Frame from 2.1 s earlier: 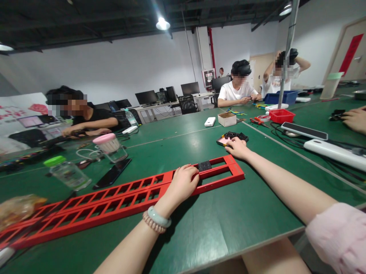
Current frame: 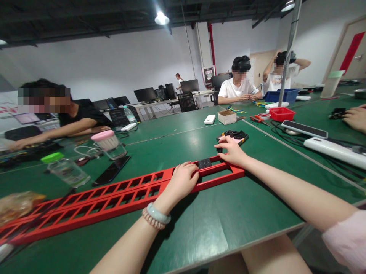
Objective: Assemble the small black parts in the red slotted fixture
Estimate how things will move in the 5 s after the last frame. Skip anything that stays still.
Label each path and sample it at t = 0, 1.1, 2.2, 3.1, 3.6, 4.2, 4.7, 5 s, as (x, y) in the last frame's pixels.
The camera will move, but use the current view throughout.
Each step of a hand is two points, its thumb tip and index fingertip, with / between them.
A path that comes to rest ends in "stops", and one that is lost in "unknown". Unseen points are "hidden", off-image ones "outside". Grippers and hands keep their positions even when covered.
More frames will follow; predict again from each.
small black plastic part: (220, 150) (213, 159) stops
right hand: (218, 153)/(214, 148) (214, 165)/(208, 156) (213, 165)/(207, 157) (213, 165)/(207, 157) (212, 166)/(210, 159) (213, 165)/(212, 159) (214, 165)/(215, 162) (214, 165)/(214, 162)

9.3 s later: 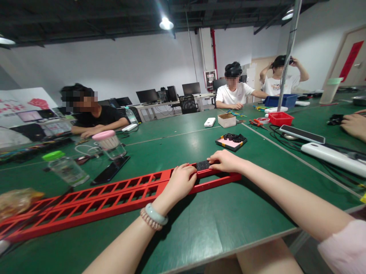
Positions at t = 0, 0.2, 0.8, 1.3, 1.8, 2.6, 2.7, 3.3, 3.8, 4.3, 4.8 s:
right hand: (211, 168)/(211, 168) (211, 168)/(211, 167) (211, 168)/(211, 168) (224, 144)/(221, 143) (238, 142)/(235, 139) (236, 143)/(233, 142) (235, 143)/(233, 142) (233, 141)/(235, 140) (235, 140)/(236, 137) (235, 141)/(236, 133) (235, 141)/(237, 133)

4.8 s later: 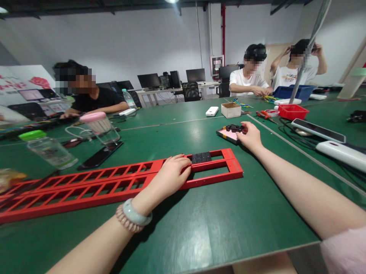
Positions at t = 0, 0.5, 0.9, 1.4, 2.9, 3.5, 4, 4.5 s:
small black plastic part: (243, 129) (243, 129) (224, 137) (215, 151) (214, 154) (212, 155) stops
right hand: (238, 134)/(240, 124) (236, 133)/(239, 124) (222, 143)/(223, 134) (216, 157)/(212, 146) (215, 160)/(209, 150) (215, 160)/(210, 152) stops

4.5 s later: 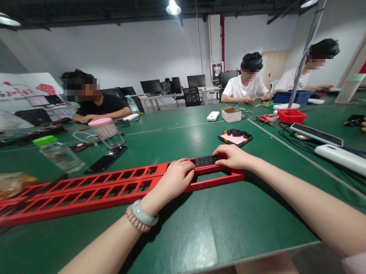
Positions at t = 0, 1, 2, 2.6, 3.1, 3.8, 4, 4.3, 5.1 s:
right hand: (217, 163)/(213, 158) (217, 163)/(213, 164) (217, 164)/(212, 162) (215, 165)/(211, 160) (237, 137)/(235, 134) (241, 139)/(241, 132) (241, 139)/(241, 136) (242, 138)/(242, 139) (241, 137)/(242, 135)

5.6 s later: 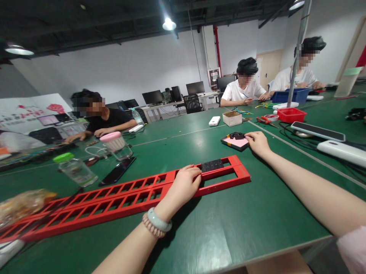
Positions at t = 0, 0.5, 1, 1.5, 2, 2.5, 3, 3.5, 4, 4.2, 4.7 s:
small black plastic part: (245, 136) (236, 136) (217, 160) (211, 175) (208, 179) (224, 170) (226, 173) stops
right hand: (248, 137)/(245, 136) (238, 138)/(236, 138) (216, 163)/(214, 159) (212, 184)/(206, 172) (209, 187)/(205, 179) (224, 179)/(221, 169) (230, 183)/(224, 172) (229, 183)/(223, 171) (228, 184)/(223, 173) stops

